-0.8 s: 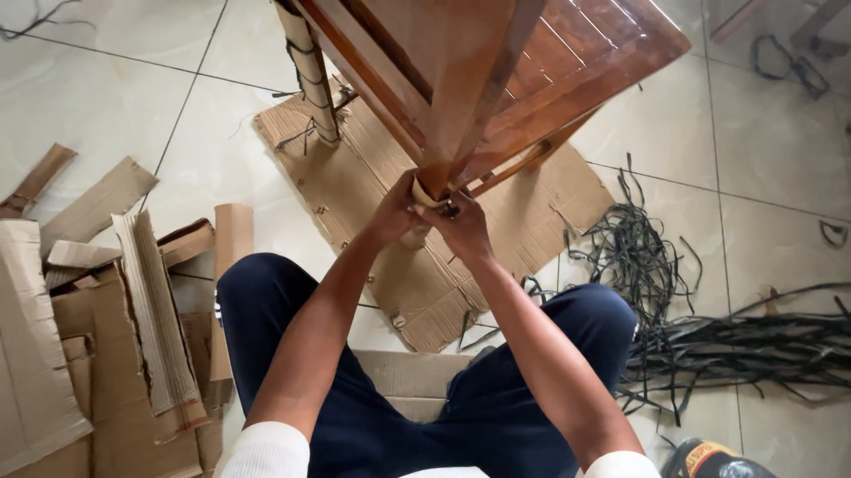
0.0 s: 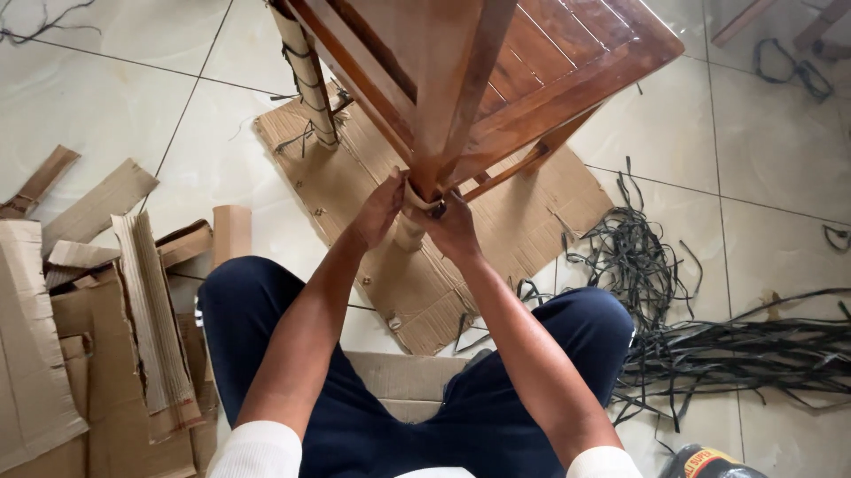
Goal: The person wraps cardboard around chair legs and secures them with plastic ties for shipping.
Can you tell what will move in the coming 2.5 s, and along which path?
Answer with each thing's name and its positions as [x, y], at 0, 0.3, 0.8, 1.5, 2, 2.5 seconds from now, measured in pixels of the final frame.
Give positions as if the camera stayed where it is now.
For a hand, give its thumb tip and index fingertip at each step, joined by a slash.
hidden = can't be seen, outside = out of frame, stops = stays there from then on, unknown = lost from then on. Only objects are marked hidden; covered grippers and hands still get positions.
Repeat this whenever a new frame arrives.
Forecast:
thin black plastic tie: hidden hidden [388, 172] [384, 186] [388, 190] [389, 212]
left hand: [394, 169]/[423, 169] [399, 169]/[414, 169] [391, 172]/[399, 172] [388, 184]/[389, 189] [391, 188]/[393, 190] [390, 213]/[392, 210]
right hand: [408, 210]/[425, 185] [406, 207]/[417, 189] [402, 202]/[415, 187] [403, 198]/[423, 180] [401, 202]/[422, 184] [430, 212]/[432, 190]

